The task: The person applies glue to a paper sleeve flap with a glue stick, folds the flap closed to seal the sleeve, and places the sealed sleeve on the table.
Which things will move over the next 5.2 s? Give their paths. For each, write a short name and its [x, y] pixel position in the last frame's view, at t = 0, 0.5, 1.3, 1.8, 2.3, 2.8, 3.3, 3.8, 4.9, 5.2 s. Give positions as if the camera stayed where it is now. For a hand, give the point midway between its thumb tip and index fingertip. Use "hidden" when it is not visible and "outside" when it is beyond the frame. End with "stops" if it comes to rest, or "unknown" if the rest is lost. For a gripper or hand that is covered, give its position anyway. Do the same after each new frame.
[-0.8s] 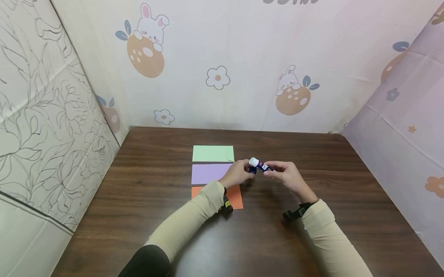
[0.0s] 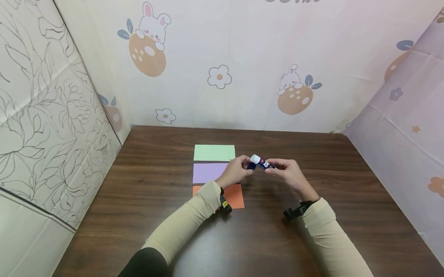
blue and white glue stick: [264, 163] [262, 162] [257, 162] [256, 165] [254, 166] [253, 168] [253, 169] [253, 169] [250, 170] [249, 169]
dark blue glue stick cap: [251, 165] [248, 164] [239, 164] [235, 163] [235, 162] [237, 162] stops
left hand: [260, 168] [258, 166] [248, 166] [244, 164] [245, 163] [246, 163] [246, 163] stops
right hand: [272, 167] [271, 166] [266, 166] [264, 168] [262, 170] [260, 172] [260, 173] [260, 173] [256, 173] [254, 173]

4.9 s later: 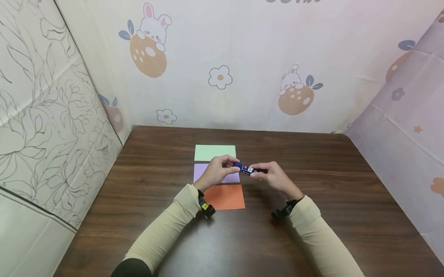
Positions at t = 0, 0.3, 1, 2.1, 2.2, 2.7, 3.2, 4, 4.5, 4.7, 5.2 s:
blue and white glue stick: [250, 170] [249, 170] [250, 169] [250, 170] [250, 169] [250, 169] [251, 168] [256, 166] [261, 168] [262, 168] [264, 170]
dark blue glue stick cap: [239, 165] [238, 165] [239, 163] [239, 164] [239, 163] [239, 163] [240, 163] [245, 160] [251, 162] [253, 163] [255, 165]
left hand: [246, 167] [246, 167] [247, 164] [247, 164] [247, 164] [245, 163] [244, 163] [240, 163] [236, 164] [234, 164] [231, 165]
right hand: [256, 174] [255, 174] [255, 171] [253, 171] [253, 171] [254, 170] [254, 170] [261, 167] [267, 168] [268, 169] [272, 170]

